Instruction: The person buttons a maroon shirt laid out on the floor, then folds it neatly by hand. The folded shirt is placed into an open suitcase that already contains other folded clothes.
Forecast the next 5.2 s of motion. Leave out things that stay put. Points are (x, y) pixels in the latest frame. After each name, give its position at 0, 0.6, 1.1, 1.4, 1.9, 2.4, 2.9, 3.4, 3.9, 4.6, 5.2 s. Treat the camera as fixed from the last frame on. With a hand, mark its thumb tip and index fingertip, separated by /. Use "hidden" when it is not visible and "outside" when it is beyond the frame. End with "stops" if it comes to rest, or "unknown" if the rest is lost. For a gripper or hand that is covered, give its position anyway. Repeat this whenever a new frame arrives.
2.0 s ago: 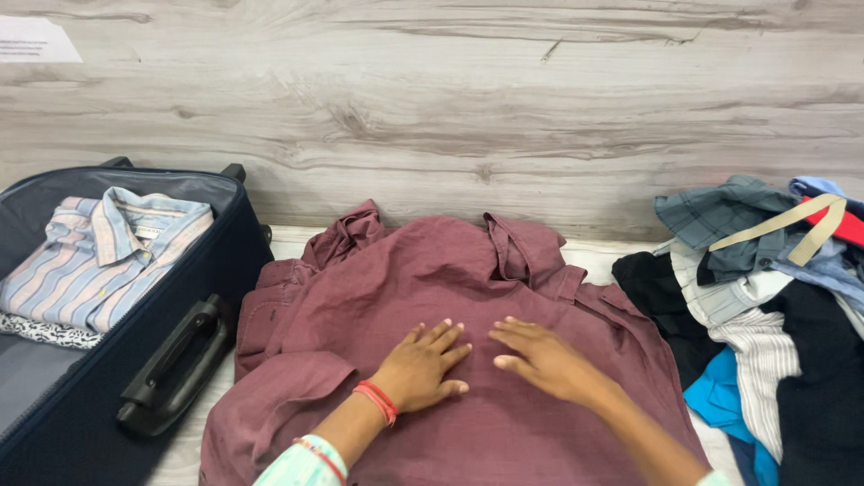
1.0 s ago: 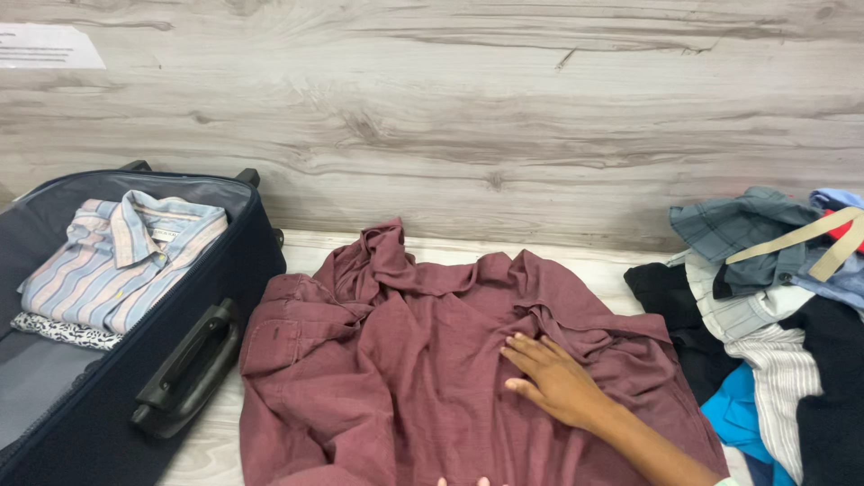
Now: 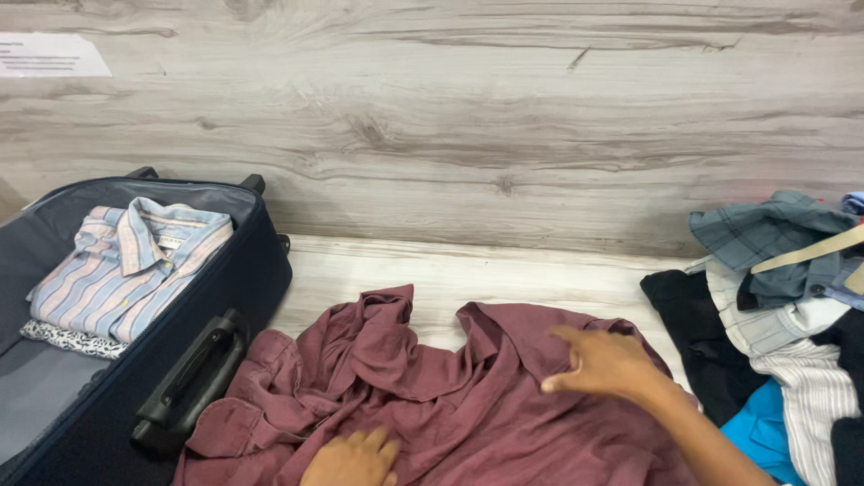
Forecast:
maroon button-up shirt: (445, 412) (476, 365) (468, 358) (468, 358) (475, 363) (485, 358) (479, 356) (466, 356) (455, 357) (468, 369) (472, 367)
left hand: (410, 450)/(423, 402) (349, 228)/(340, 218) (449, 327)/(429, 294) (448, 327)/(429, 293) (430, 402)/(418, 356) (434, 357)/(423, 316) (391, 353)/(393, 311) (386, 341)/(389, 307) (412, 370)/(405, 326) unknown
right hand: (555, 390)/(560, 336) (622, 227)/(633, 210) (585, 308)/(600, 283) (521, 370)/(525, 320) (596, 326)/(602, 293) (519, 342)/(522, 302) (497, 360)/(499, 312) (574, 331)/(578, 299) (564, 373)/(565, 333) (602, 350)/(605, 323) outside

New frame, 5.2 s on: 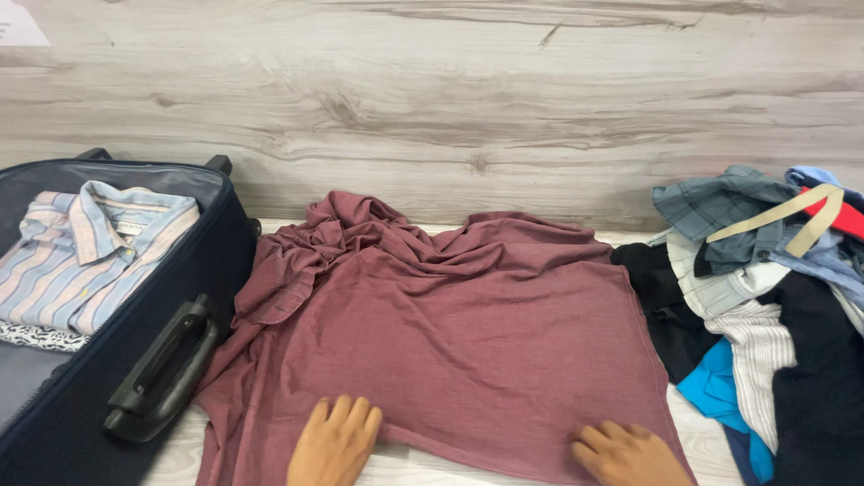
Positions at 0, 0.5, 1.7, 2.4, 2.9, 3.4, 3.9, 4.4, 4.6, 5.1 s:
maroon button-up shirt: (445, 344) (439, 350) (444, 317) (446, 332) (458, 337) (471, 329) (468, 342) (459, 351) (455, 347) (447, 342)
left hand: (372, 436)/(368, 428) (321, 472)/(323, 461) (461, 374)/(474, 341) (511, 396)/(517, 365) (349, 349)/(363, 354) (273, 382)/(272, 373) (213, 418)/(202, 419) (298, 409)/(276, 374) (340, 364)/(325, 347) (358, 321)/(336, 271)
right hand: (596, 465)/(584, 447) (713, 469)/(699, 456) (557, 361)/(575, 321) (585, 352)/(588, 309) outside (395, 326)/(404, 291) (401, 320)/(398, 317) (422, 480)/(411, 438) (422, 485)/(408, 435) (421, 478)/(405, 422)

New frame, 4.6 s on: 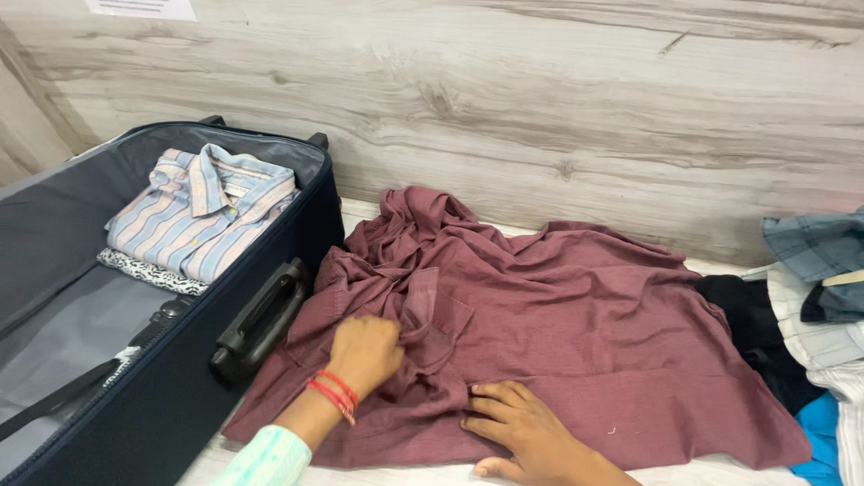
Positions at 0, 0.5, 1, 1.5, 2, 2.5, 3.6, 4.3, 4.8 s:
maroon button-up shirt: (524, 348) (519, 341) (521, 340) (516, 345) (518, 351) (515, 348) (492, 353) (497, 369) (501, 347)
left hand: (408, 343)/(396, 325) (436, 306)/(421, 254) (363, 356)/(366, 328) (405, 242)/(389, 231) (504, 437)/(516, 423) (502, 437)/(505, 418) (511, 418)/(521, 391) (488, 469)/(518, 447) (481, 270)/(499, 257)
right hand: (476, 475)/(466, 424) (475, 469)/(464, 411) (475, 469)/(447, 442) (477, 464)/(450, 445) (523, 342)/(539, 301) (517, 278)/(513, 261) (657, 396)/(652, 358) (655, 441)/(657, 407) (560, 305)/(545, 279)

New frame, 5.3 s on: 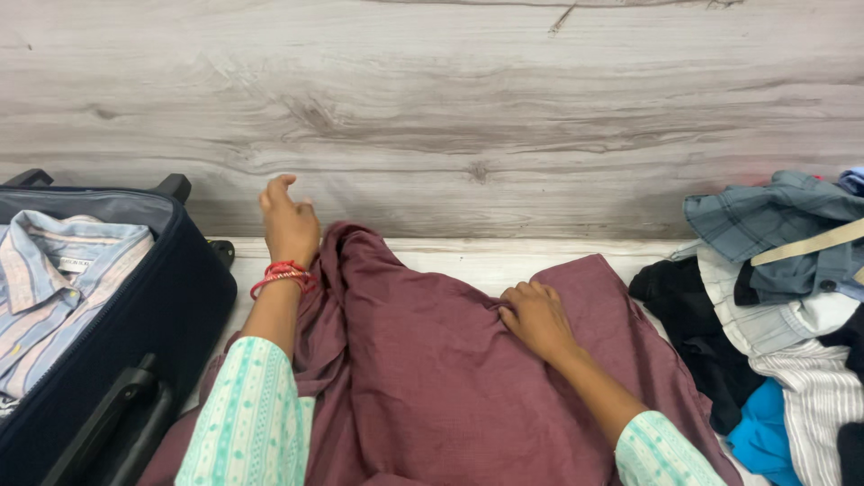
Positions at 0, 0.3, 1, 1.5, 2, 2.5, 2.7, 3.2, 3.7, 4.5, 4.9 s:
maroon button-up shirt: (445, 385) (443, 391) (450, 396) (438, 394) (423, 392) (423, 375) (424, 367) (426, 371) (434, 424) (448, 414) (447, 408)
left hand: (308, 206)/(300, 186) (340, 260)/(313, 254) (315, 298)/(293, 257) (229, 200)/(181, 169) (334, 339)/(313, 306) (389, 285)/(397, 266) (362, 285)/(364, 280) (347, 269)/(347, 262) (360, 448)/(333, 432) (375, 371)/(351, 360) (372, 335)/(362, 314)
right hand: (504, 312)/(506, 303) (530, 309)/(543, 314) (524, 326)/(538, 319) (522, 328)/(534, 316) (518, 308)/(523, 305) (552, 299)/(545, 282) (575, 275)/(569, 259) (610, 240)/(604, 229) (650, 368)/(648, 349) (671, 308)/(661, 302) (654, 319)/(663, 303)

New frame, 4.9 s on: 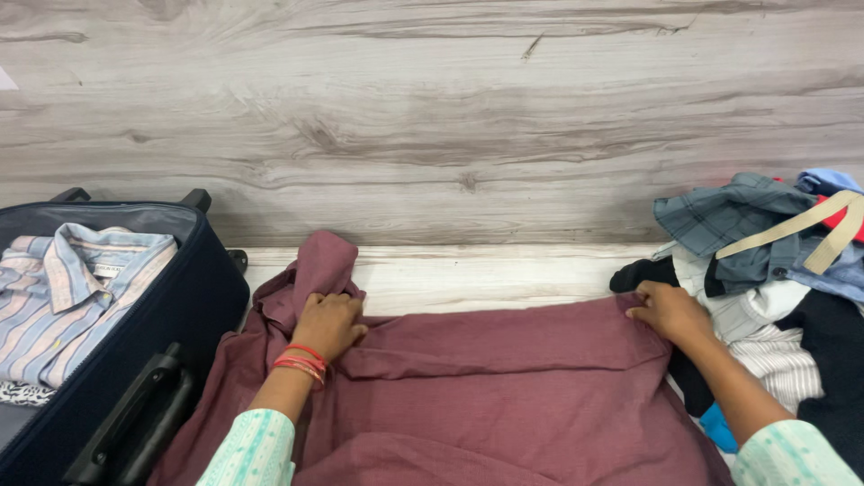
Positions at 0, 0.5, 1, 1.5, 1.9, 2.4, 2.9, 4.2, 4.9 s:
maroon button-up shirt: (439, 398) (438, 396) (428, 403) (416, 407) (413, 410) (393, 408) (427, 399) (442, 399) (451, 385)
left hand: (369, 331)/(360, 312) (443, 370)/(436, 327) (463, 353)/(447, 314) (311, 362)/(302, 368) (308, 373)/(298, 384) (248, 350)/(251, 329) (335, 322)/(351, 305) (225, 330)/(228, 330) (299, 337)/(323, 317)
right hand: (629, 315)/(638, 300) (581, 336)/(597, 301) (595, 333)/(617, 303) (421, 312)/(417, 279) (302, 294)/(307, 283) (483, 192)/(473, 208) (711, 319)/(715, 354) (444, 329)/(454, 313) (474, 320)/(493, 315)

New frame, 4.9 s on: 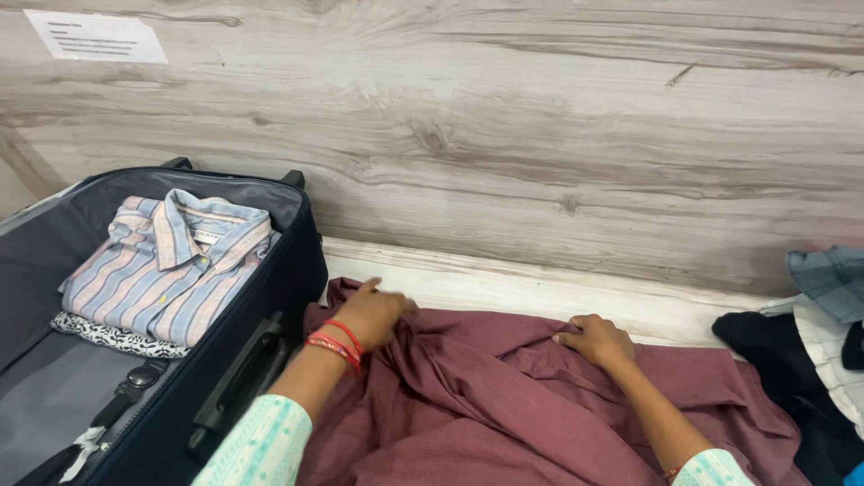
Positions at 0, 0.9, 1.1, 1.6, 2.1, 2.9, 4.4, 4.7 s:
maroon button-up shirt: (527, 405) (524, 422) (525, 418) (523, 423) (519, 421) (495, 418) (538, 435) (537, 437)
left hand: (384, 329)/(408, 313) (382, 344)/(378, 342) (350, 351)/(349, 350) (418, 371)/(417, 363) (579, 398)/(577, 361) (529, 381)/(514, 336) (531, 441)/(528, 436) (510, 421)/(508, 408)
right hand: (553, 342)/(571, 340) (493, 426)/(496, 401) (558, 403)/(560, 389) (616, 399)/(612, 388) (712, 419)/(692, 377) (666, 379)/(669, 346) outside/(555, 473) (543, 485)/(544, 470)

